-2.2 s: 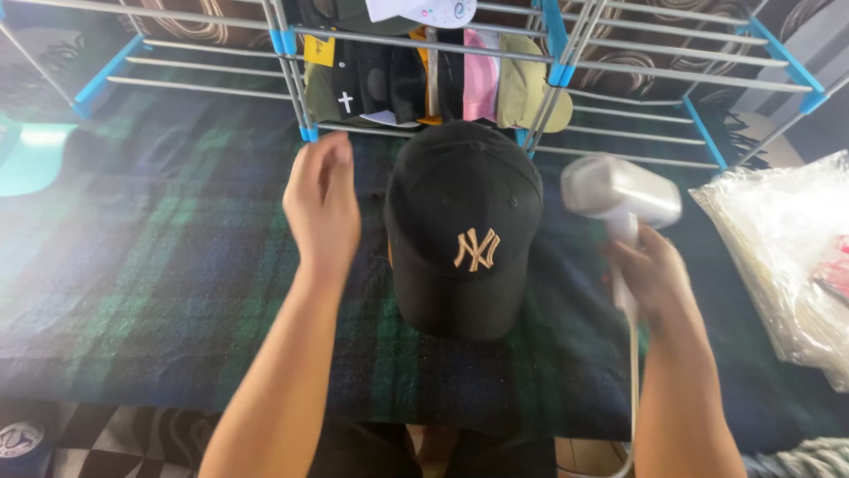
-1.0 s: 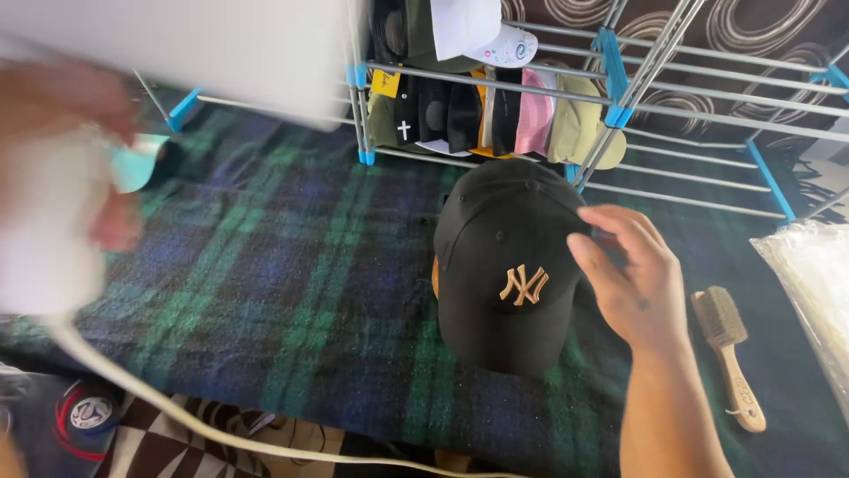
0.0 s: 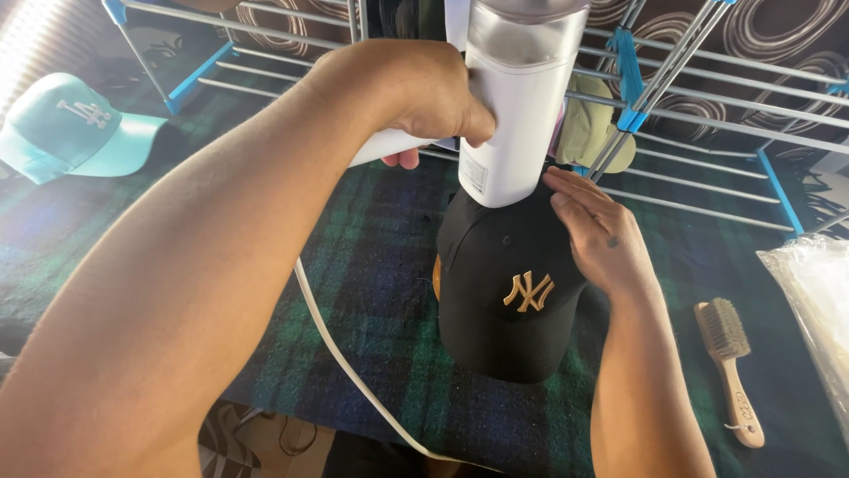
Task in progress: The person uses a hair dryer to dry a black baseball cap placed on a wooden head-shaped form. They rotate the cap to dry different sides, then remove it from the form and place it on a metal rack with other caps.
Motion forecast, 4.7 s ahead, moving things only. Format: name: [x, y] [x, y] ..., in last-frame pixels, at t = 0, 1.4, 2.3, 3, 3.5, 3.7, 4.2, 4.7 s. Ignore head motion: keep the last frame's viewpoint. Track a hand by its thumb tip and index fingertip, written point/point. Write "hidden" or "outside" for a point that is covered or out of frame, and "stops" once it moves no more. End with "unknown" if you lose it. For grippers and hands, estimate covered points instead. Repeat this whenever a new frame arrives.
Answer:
white handheld steamer (hair dryer style): [511, 106] [376, 234] [502, 100] [382, 189] [384, 199] [378, 200] [364, 228] [375, 211]
left hand: [476, 135]/[449, 119] [380, 273]/[374, 284] [469, 131]/[431, 105] [386, 224]/[381, 242] [383, 244]/[380, 251] [384, 244]/[378, 254] [368, 264]/[365, 272] [381, 251]/[380, 262]

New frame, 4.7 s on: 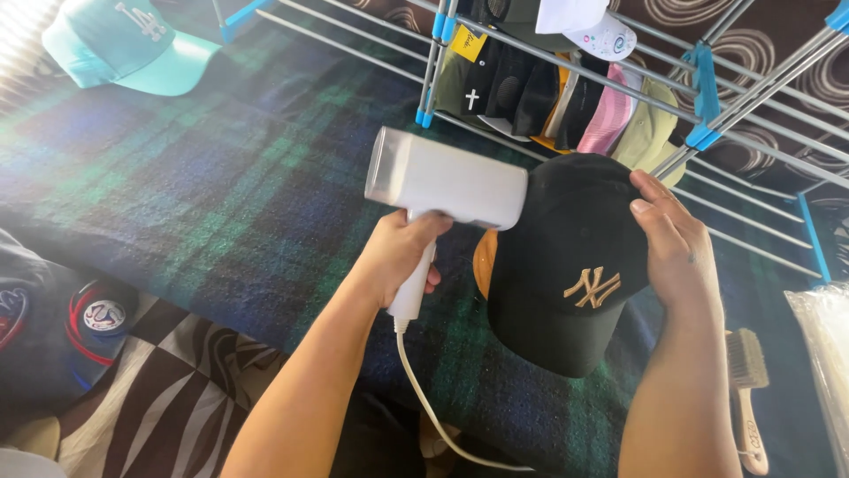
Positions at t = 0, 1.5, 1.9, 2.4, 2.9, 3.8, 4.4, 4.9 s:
white handheld steamer (hair dryer style): [444, 182] [443, 263] [441, 173] [450, 250] [575, 123] [490, 288] [448, 306] [507, 334]
left hand: [445, 223]/[436, 234] [444, 304]/[450, 273] [441, 220]/[432, 229] [446, 294]/[443, 304] [551, 196]/[517, 180] [472, 332]/[465, 301] [424, 332]/[409, 304] [466, 327]/[467, 304]
right hand: [640, 209]/[631, 176] [639, 212]/[630, 177] [638, 211]/[631, 175] [641, 212]/[631, 177] [672, 228]/[663, 202] [676, 234]/[667, 203] stops

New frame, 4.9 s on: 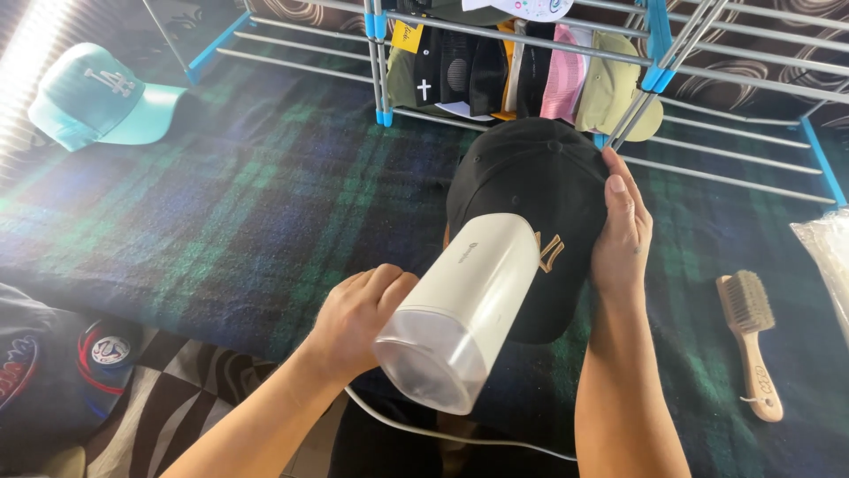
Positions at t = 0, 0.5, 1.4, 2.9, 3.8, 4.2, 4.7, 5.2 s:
white handheld steamer (hair dryer style): [460, 308] [415, 277] [432, 294] [468, 229] [770, 320] [711, 163] [685, 129] [722, 246]
left hand: [419, 307]/[417, 285] [391, 286]/[388, 264] [389, 286]/[396, 272] [446, 268]/[425, 228] [721, 463]/[680, 313] [492, 343]/[471, 312] [477, 307]/[464, 274] [475, 308]/[464, 277]
right hand: [615, 181]/[607, 151] [616, 181]/[609, 150] [616, 181]/[610, 152] [614, 176]/[608, 151] [614, 382]/[631, 336] [693, 254]/[698, 235] [698, 198]/[720, 225] [680, 302]/[662, 337]

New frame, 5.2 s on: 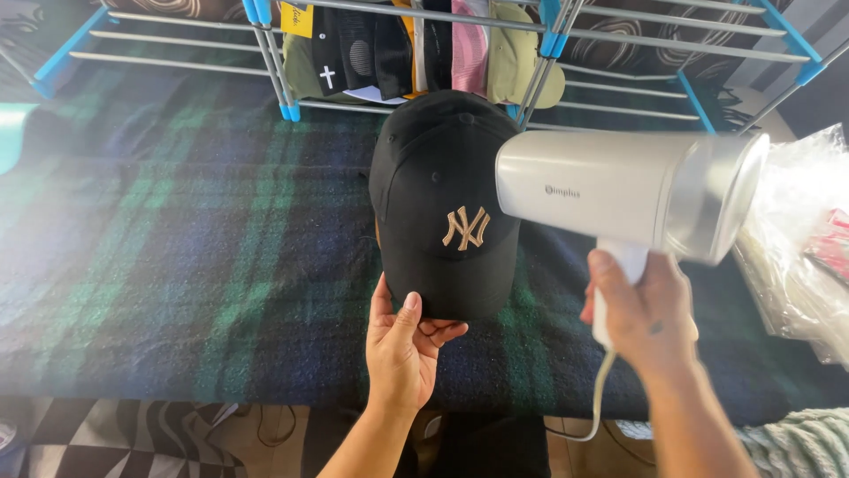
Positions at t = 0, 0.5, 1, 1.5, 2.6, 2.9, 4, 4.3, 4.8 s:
white handheld steamer (hair dryer style): [626, 193] [598, 263] [597, 265] [631, 261] [603, 256] [619, 226] [639, 150] [621, 225] [592, 287]
right hand: [599, 252]/[589, 288] [552, 306]/[532, 324] [550, 301]/[545, 306] [585, 305]/[575, 313] [554, 293]/[546, 298] [583, 268]/[565, 278] [635, 212]/[629, 224] [609, 271]/[595, 281] [586, 342]/[591, 360]

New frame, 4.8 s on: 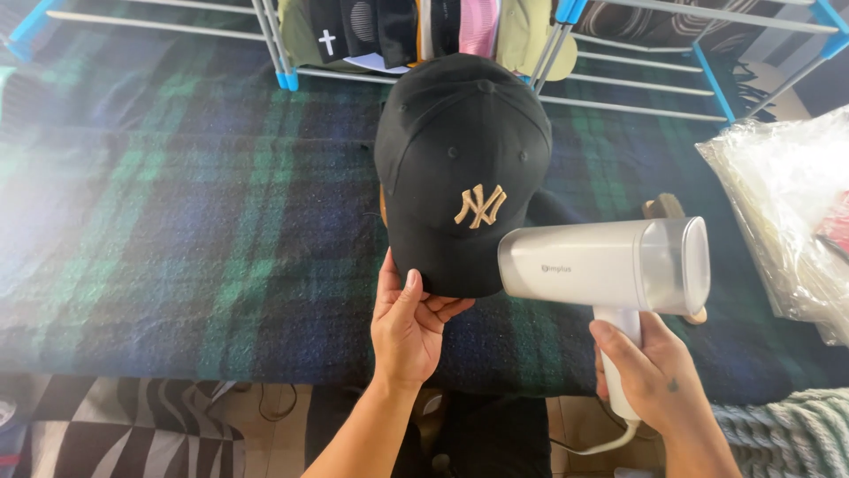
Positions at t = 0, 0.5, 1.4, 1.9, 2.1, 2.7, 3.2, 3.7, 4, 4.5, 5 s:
white handheld steamer (hair dryer style): [605, 266] [526, 270] [303, 215] [620, 86] [639, 44] [650, 169] [622, 237] [609, 255] [619, 225] [506, 260] [316, 207]
left hand: [412, 273]/[405, 241] [346, 284]/[406, 236] [336, 300]/[423, 254] [405, 276]/[427, 265] [405, 274]/[425, 259] [403, 275]/[419, 275] [401, 276]/[421, 272] [402, 274]/[418, 274] [404, 272]/[422, 259] [351, 281]/[415, 241] [340, 291]/[420, 244]
right hand: [598, 321]/[601, 340] [539, 343]/[553, 335] [359, 266]/[394, 227] [602, 195]/[608, 192] [636, 137]/[642, 153] [613, 234]/[603, 262] [572, 282]/[551, 290] [602, 309]/[595, 330] [622, 287]/[627, 301] [520, 331]/[546, 321] [381, 264]/[414, 239]

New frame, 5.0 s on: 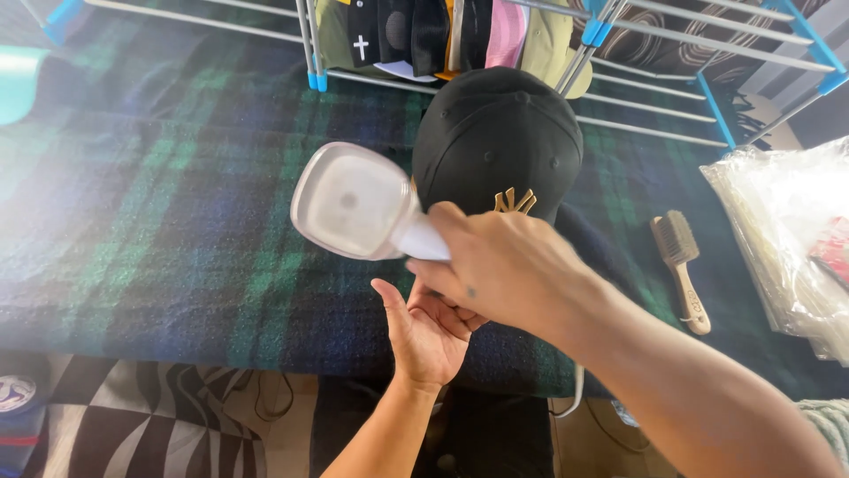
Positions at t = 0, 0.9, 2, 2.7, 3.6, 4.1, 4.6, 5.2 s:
white handheld steamer (hair dryer style): [365, 206] [592, 57] [408, 252] [649, 64] [643, 147] [672, 211] [620, 214] [657, 52]
left hand: [373, 288]/[449, 248] [439, 275]/[455, 252] [455, 290]/[459, 258] [445, 280]/[453, 254] [436, 279]/[447, 256] stops
right hand: [424, 263]/[454, 242] [632, 86]/[665, 111] [469, 302]/[481, 238] [642, 156]/[657, 171] [651, 183]/[615, 198] [663, 252]/[626, 252] [621, 245]/[590, 253] [673, 101]/[669, 124]

